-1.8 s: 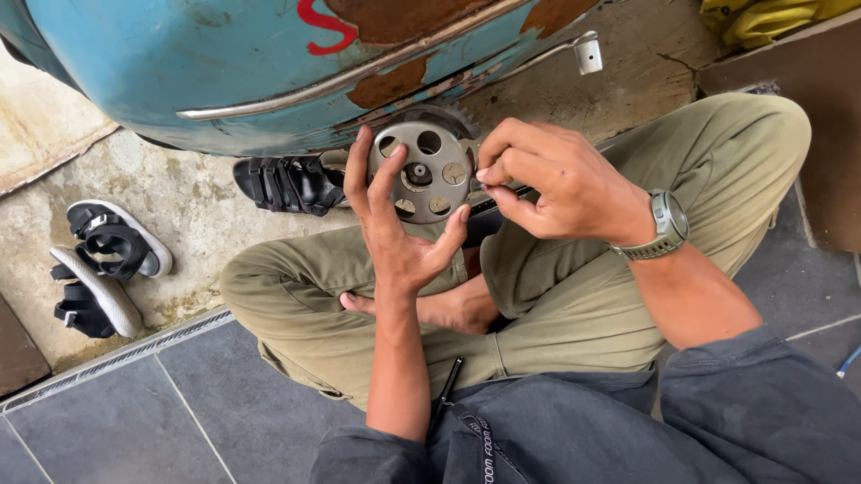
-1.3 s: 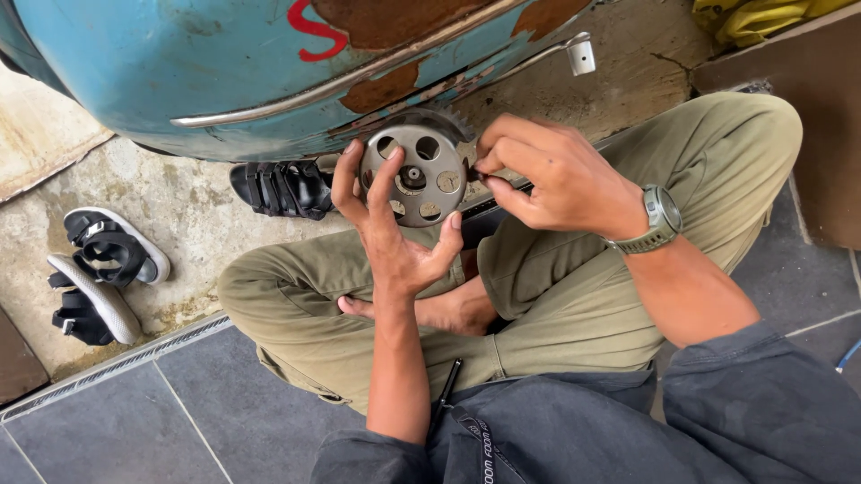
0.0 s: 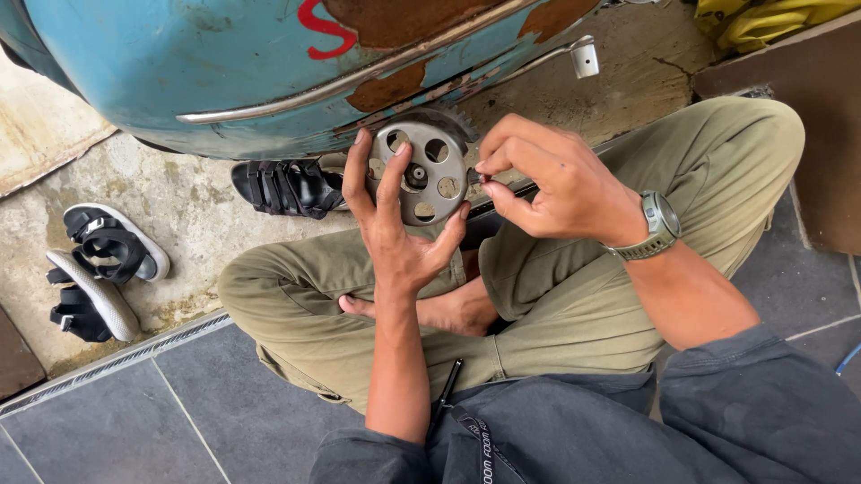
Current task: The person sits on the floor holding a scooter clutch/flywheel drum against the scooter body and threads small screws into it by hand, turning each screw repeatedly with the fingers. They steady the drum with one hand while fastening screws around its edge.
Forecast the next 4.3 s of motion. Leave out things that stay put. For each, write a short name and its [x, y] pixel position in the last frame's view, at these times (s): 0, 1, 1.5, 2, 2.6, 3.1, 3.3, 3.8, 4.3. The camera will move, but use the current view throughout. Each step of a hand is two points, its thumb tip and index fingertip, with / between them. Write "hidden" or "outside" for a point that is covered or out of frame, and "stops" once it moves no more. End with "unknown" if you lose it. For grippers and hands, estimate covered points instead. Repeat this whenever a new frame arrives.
left hand: [465, 207]/[410, 150] [466, 220]/[418, 152] [466, 209]/[419, 150] [467, 213]/[408, 149] [469, 204]/[395, 150] [467, 209]/[390, 147] [467, 211]/[390, 147] [465, 211]/[388, 148] [476, 213]/[377, 148]
right hand: [493, 186]/[492, 174] [501, 167]/[495, 154] [491, 179]/[486, 169] [497, 178]/[487, 167] [492, 182]/[490, 176] [494, 185]/[489, 178] [498, 175]/[493, 167] [494, 173]/[490, 167] [491, 179]/[487, 174]

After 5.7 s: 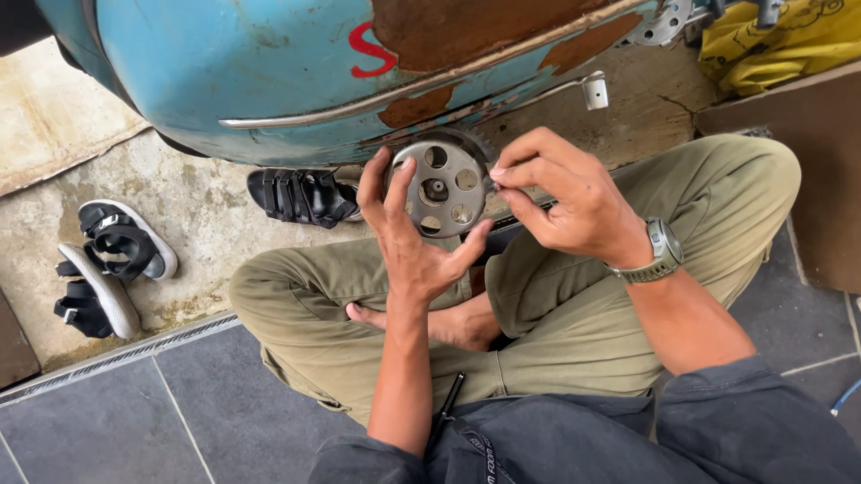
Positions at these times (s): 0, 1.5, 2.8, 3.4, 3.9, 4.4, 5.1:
small red-handled tool with dark tip: [495, 186] [495, 182] [499, 166] [497, 177] [496, 192] [499, 184] [495, 179]
left hand: [488, 221]/[411, 162] [481, 219]/[389, 170] [463, 233]/[399, 172] [462, 242]/[404, 168] [486, 221]/[397, 171] [481, 223]/[397, 170] [473, 225]/[400, 166]
right hand: [505, 195]/[502, 183] [505, 188]/[502, 183] [515, 170]/[505, 165] [511, 182]/[511, 179] [503, 198]/[500, 191] [511, 186]/[511, 182] [510, 185]/[512, 180]

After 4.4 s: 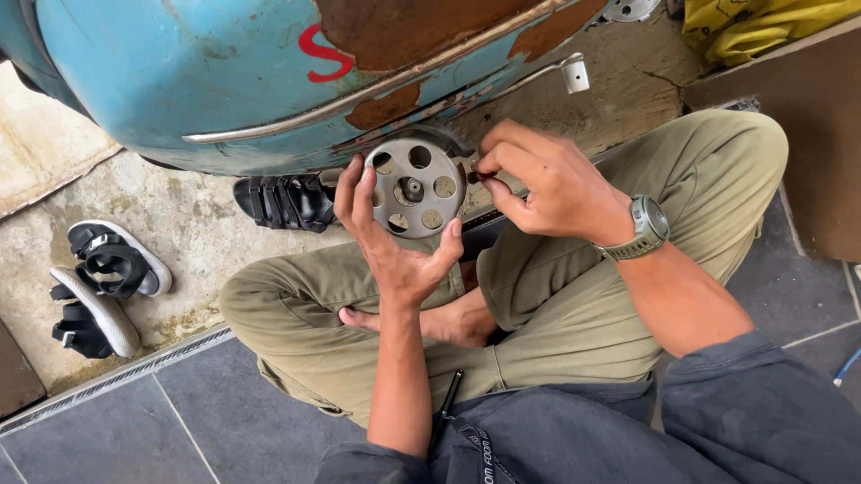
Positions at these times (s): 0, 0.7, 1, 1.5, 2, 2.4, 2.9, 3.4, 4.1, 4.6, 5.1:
left hand: [462, 217]/[370, 170] [454, 220]/[372, 166] [454, 221]/[373, 167] [455, 221]/[379, 166] [466, 222]/[380, 166] [468, 210]/[382, 165] [467, 212]/[412, 173] stops

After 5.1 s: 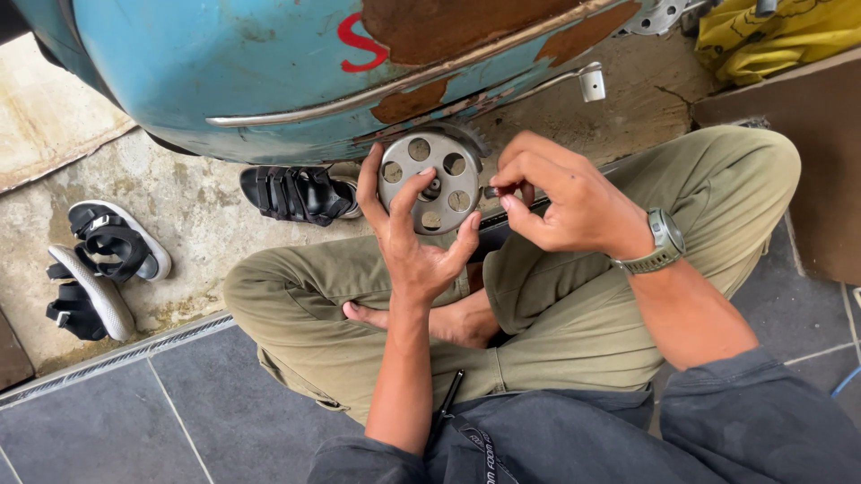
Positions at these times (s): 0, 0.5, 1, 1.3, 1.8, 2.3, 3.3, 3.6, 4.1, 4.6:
small red-handled tool with dark tip: [494, 191] [497, 192] [493, 200] [501, 220] [546, 220] [503, 183] [485, 202] [482, 204] [489, 191] [489, 208]
left hand: [482, 213]/[434, 171] [486, 207]/[429, 170] [486, 215]/[433, 181] [487, 218]/[438, 186] [473, 223]/[437, 187] [480, 215]/[431, 185] [482, 230]/[370, 183] stops
right hand: [502, 196]/[499, 187] [494, 199]/[498, 184] [504, 206]/[503, 195] [510, 227]/[509, 215] [558, 234]/[556, 217] [513, 203]/[519, 181] [487, 201]/[483, 190] [485, 202]/[481, 190] [495, 188]/[490, 177] [489, 208]/[480, 198]

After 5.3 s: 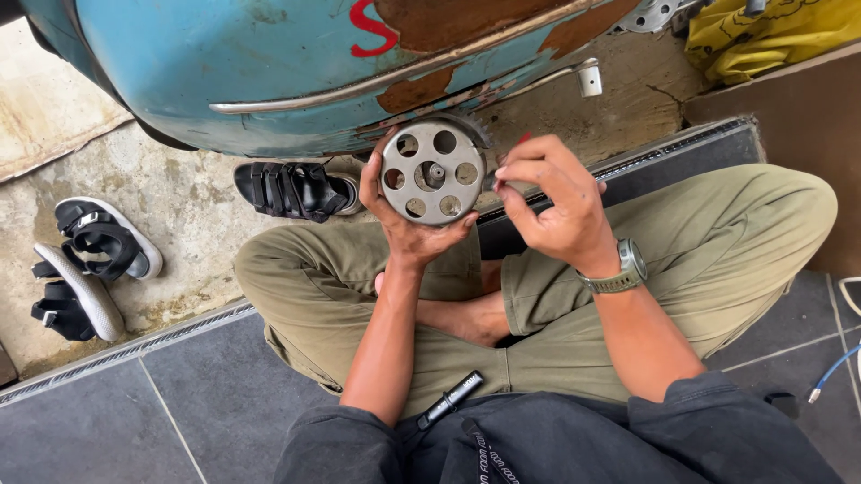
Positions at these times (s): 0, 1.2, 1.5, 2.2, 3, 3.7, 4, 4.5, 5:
small red-handled tool with dark tip: [500, 186] [489, 199] [493, 195] [492, 196] [492, 187] [492, 183] [493, 183] [492, 195] [493, 186]
right hand: [498, 185]/[495, 174] [493, 200]/[487, 195] [497, 194]/[491, 187] [494, 196]/[490, 188] [498, 187]/[494, 177] [499, 183]/[497, 174] [501, 183]/[496, 174] [494, 192]/[489, 184] [500, 186]/[498, 178]

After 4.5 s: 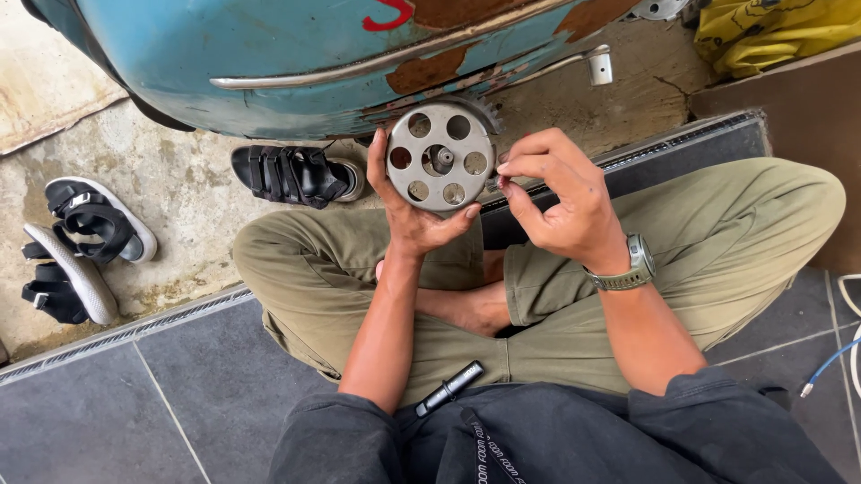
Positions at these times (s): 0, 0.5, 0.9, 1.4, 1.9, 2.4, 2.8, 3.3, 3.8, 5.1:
small red-handled tool with dark tip: [500, 181] [501, 172] [498, 178] [501, 179] [502, 180] [502, 176] [518, 168] [509, 177] [506, 171] [492, 186]
left hand: [486, 212]/[379, 141] [478, 216]/[382, 141] [480, 217]/[380, 135] [484, 213]/[379, 145] [477, 215]/[382, 151] [474, 217]/[385, 146] [468, 219]/[386, 146] [461, 224]/[389, 137] [463, 229]/[380, 139] [471, 211]/[383, 134]
right hand: [503, 178]/[499, 170] [508, 173]/[507, 164] [504, 180]/[503, 169] [503, 183]/[500, 172] [503, 183]/[502, 171] [504, 180]/[506, 168] [519, 173]/[517, 162] [509, 181]/[507, 169] [508, 177]/[509, 166] [496, 189]/[489, 181]

